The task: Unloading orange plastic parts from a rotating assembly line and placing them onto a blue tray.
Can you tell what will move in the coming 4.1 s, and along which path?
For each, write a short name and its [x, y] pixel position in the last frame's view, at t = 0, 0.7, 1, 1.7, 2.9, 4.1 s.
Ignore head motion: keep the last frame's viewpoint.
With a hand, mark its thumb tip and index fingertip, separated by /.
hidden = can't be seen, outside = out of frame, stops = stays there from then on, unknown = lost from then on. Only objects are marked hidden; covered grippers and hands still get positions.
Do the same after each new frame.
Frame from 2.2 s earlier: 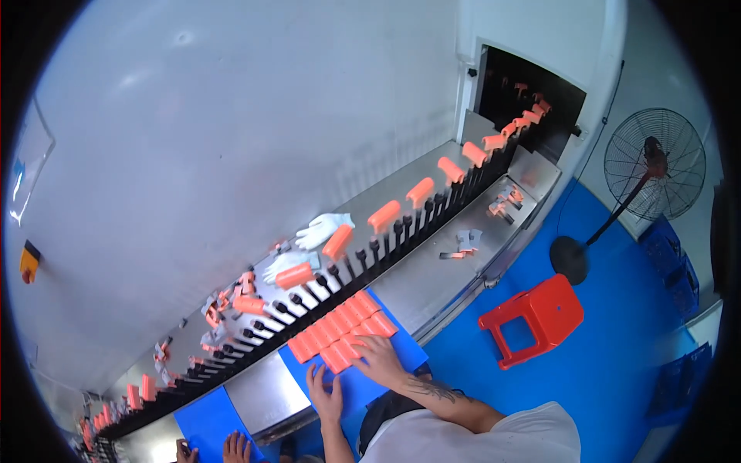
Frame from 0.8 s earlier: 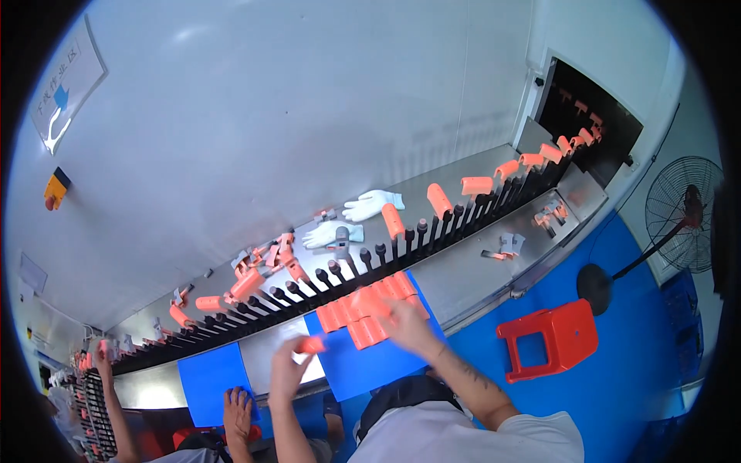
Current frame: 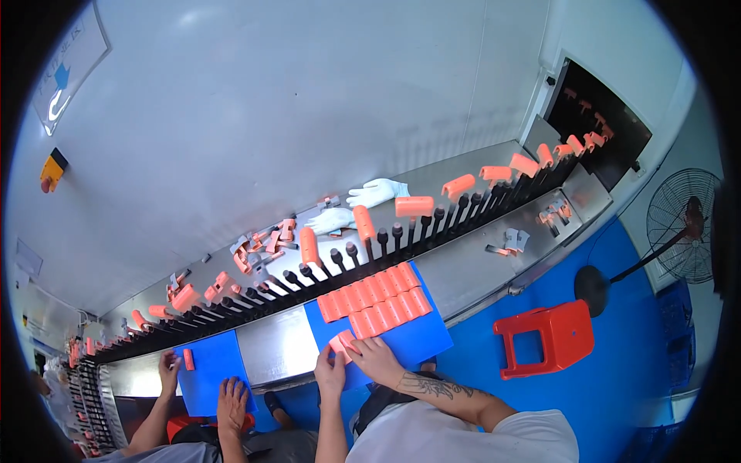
orange plastic shell: [338, 348] [331, 335] [333, 327] hidden [338, 332] [338, 332]
orange plastic shell: [350, 341] [347, 331] [345, 321] hidden [350, 327] [350, 327]
orange plastic shell: hidden hidden hidden [406, 214] [426, 333] [422, 331]
orange plastic shell: hidden hidden hidden [455, 195] [441, 326] [433, 325]
left hand: [337, 352]/[325, 344] [338, 342]/[316, 332] [335, 340]/[324, 330] [420, 252]/[411, 243] [434, 337]/[441, 322] [405, 229]/[392, 225]
right hand: [359, 358]/[352, 346] [356, 353]/[354, 340] [350, 347]/[348, 333] [467, 212]/[454, 190] [450, 332]/[456, 319] [456, 209]/[456, 197]

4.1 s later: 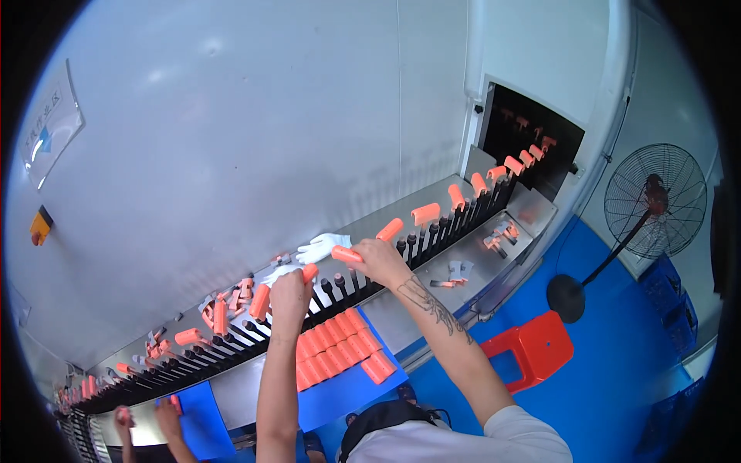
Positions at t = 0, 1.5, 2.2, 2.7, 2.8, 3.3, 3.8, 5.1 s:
orange plastic shell: [308, 273] [350, 380] stops
orange plastic shell: [346, 255] [361, 374] stops
orange plastic shell: hidden hidden [272, 290] [312, 405] [316, 405] [325, 389] stops
orange plastic shell: hidden hidden [308, 269] [328, 386] [327, 391] [337, 383] stops
left hand: [310, 282]/[300, 279] [343, 363]/[337, 349] [272, 305]/[262, 305] [292, 409]/[295, 398] [297, 408]/[302, 397] [319, 401]/[315, 391] [323, 333]/[330, 317] [280, 415]/[285, 404]
right hand: [351, 259]/[352, 249] [375, 332]/[367, 320] [310, 281]/[314, 274] [318, 392]/[317, 379] [319, 401]/[317, 393] [331, 401]/[326, 389] [382, 267]/[369, 249] [298, 415]/[290, 405]

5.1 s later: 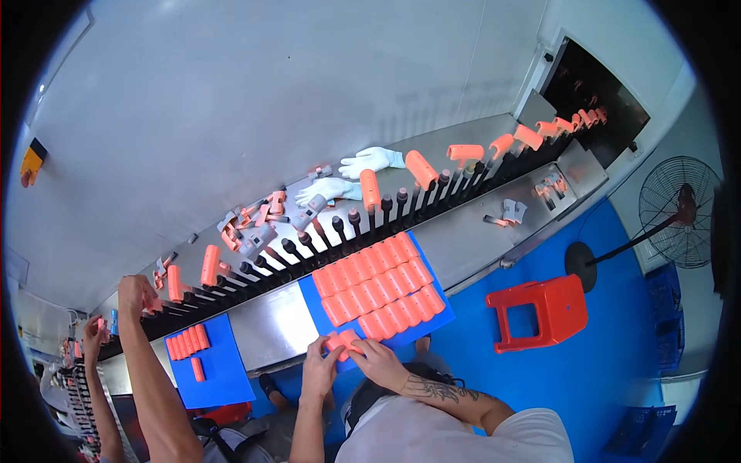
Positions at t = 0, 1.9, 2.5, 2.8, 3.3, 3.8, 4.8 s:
blue tray: [376, 301] [383, 438] outside outside outside outside [363, 301]
orange plastic shell: [360, 300] outside outside outside outside outside hidden
orange plastic shell: [372, 294] outside outside outside outside outside hidden
orange plastic shell: [335, 311] outside outside outside outside outside hidden
orange plastic shell: [347, 306] outside outside outside outside outside hidden
orange plastic shell: [421, 306] [416, 428] outside outside outside outside hidden
orange plastic shell: [433, 300] [414, 417] outside outside outside outside hidden
orange plastic shell: [397, 317] [420, 450] outside outside outside outside hidden
orange plastic shell: [410, 311] [418, 439] outside outside outside outside hidden
orange plastic shell: [372, 329] outside outside outside outside outside hidden
orange plastic shell: [384, 323] [421, 457] outside outside outside outside hidden
orange plastic shell: [336, 346] outside outside outside outside outside hidden
orange plastic shell: [351, 340] outside outside outside outside outside hidden
left hand: [332, 362]/[341, 348] outside outside outside outside outside [345, 393]/[324, 382]
right hand: [359, 362]/[350, 351] [417, 426]/[406, 425] outside outside outside outside [447, 338]/[454, 313]

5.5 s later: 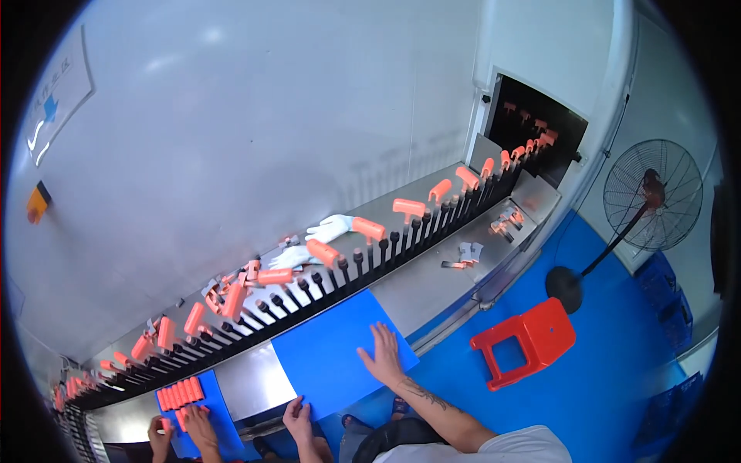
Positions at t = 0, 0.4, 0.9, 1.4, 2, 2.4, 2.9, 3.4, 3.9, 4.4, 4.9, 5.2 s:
orange plastic shell: [368, 228] [368, 228] [258, 246] [346, 309] [360, 298] [356, 306] stops
orange plastic shell: [409, 207] [409, 207] [298, 227] [361, 301] [370, 293] [366, 301] stops
orange plastic shell: hidden hidden hidden hidden hidden [361, 221] [311, 253] [250, 305] [337, 337] [333, 319] stops
orange plastic shell: hidden hidden hidden hidden hidden [400, 199] [356, 231] [346, 258] [354, 332] [346, 311] stops
orange plastic shell: hidden hidden hidden hidden hidden hidden hidden hidden hidden hidden [357, 231] [328, 242]
orange plastic shell: hidden hidden hidden hidden hidden hidden hidden hidden hidden hidden [398, 200] [364, 227]
left hand: [306, 405]/[299, 396] [324, 337]/[329, 317] [268, 265]/[259, 264] [342, 322]/[349, 308] [373, 298]/[359, 287] [358, 301]/[345, 291] [313, 262]/[325, 242] [272, 299]/[264, 289] [348, 342]/[336, 326] [345, 326]/[333, 312] [361, 242]/[349, 240] [330, 255]/[315, 259]
right hand: [358, 351]/[370, 327] [386, 232]/[389, 212] [315, 238]/[315, 225] [363, 308]/[362, 293] [384, 293]/[380, 282] [395, 281]/[394, 266] [366, 236]/[371, 225] [352, 256]/[346, 244] [366, 336]/[361, 326] [366, 311]/[362, 301] [390, 217]/[384, 213] [368, 234]/[368, 225]

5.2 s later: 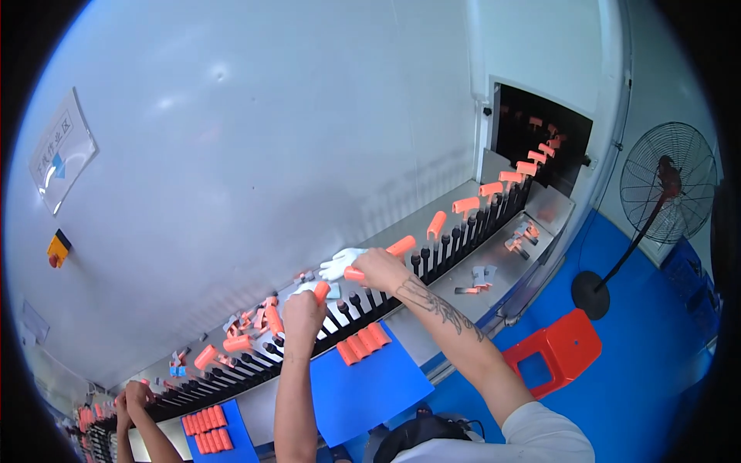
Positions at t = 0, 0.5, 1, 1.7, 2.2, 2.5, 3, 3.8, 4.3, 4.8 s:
orange plastic shell: [321, 292] [342, 400] [324, 380] [324, 363] stops
orange plastic shell: [355, 274] [370, 378] [346, 384] [335, 357] stops
orange plastic shell: hidden hidden hidden [366, 262] [333, 294] [275, 289] [381, 370] [381, 362] stops
orange plastic shell: hidden hidden hidden [404, 239] [363, 271] [349, 247] [396, 364] [391, 355] stops
orange plastic shell: hidden hidden hidden hidden hidden hidden hidden [350, 274] [302, 300] [325, 388]
orange plastic shell: hidden hidden hidden hidden hidden hidden hidden [387, 252] [335, 279] [360, 355]
left hand: [323, 303]/[310, 307] [331, 397]/[329, 385] [315, 385]/[308, 375] [321, 369]/[309, 361] [326, 305]/[319, 293] [284, 302]/[278, 309] [378, 373]/[376, 359] [357, 329]/[363, 308] [306, 315]/[294, 311] [317, 387]/[311, 374]
right hand: [358, 282]/[359, 273] [365, 377]/[356, 363] [341, 392]/[330, 383] [344, 358]/[339, 347] [366, 283]/[365, 272] [344, 269]/[349, 258] [394, 368]/[393, 354] [384, 310]/[373, 295] [331, 288]/[329, 274] [354, 351]/[348, 334]

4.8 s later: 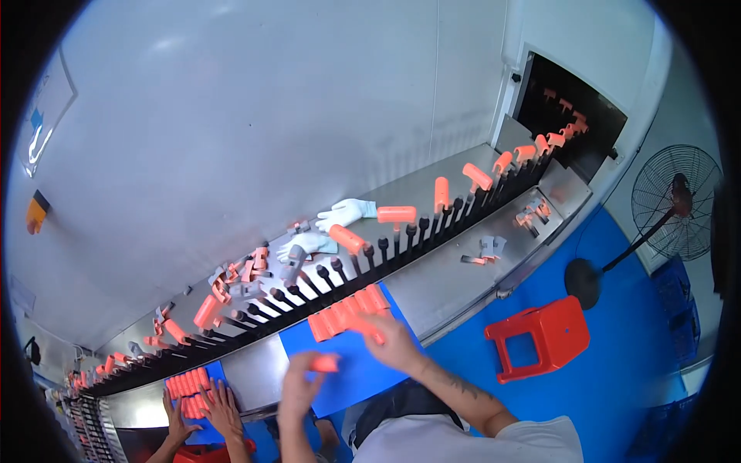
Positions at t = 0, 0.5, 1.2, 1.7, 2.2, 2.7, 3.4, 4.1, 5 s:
orange plastic shell: [323, 363] [349, 346] [355, 341] stops
orange plastic shell: hidden hidden [376, 232] [313, 264] [319, 370] [326, 353] [330, 355] [330, 355] hidden
orange plastic shell: hidden hidden [424, 204] [360, 242] [334, 362] [340, 345] stops
orange plastic shell: hidden hidden hidden hidden hidden [363, 232] [315, 250] [268, 268] [281, 341]
orange plastic shell: hidden hidden hidden hidden hidden [414, 214] [376, 229] [315, 248] [288, 330]
left hand: [316, 367]/[310, 352] [359, 360]/[352, 348] [353, 311]/[362, 290] [307, 276]/[295, 278] [315, 383]/[315, 368] [327, 365]/[309, 352] [349, 287]/[353, 273] [272, 286]/[262, 299] [268, 350]/[260, 338]
right hand: [364, 328]/[358, 308] [380, 358]/[373, 347] [435, 233]/[431, 212] [366, 246]/[365, 237] [341, 380]/[334, 368] [343, 371]/[337, 359] [374, 240]/[385, 237] [324, 263]/[326, 256] [281, 343]/[281, 335]

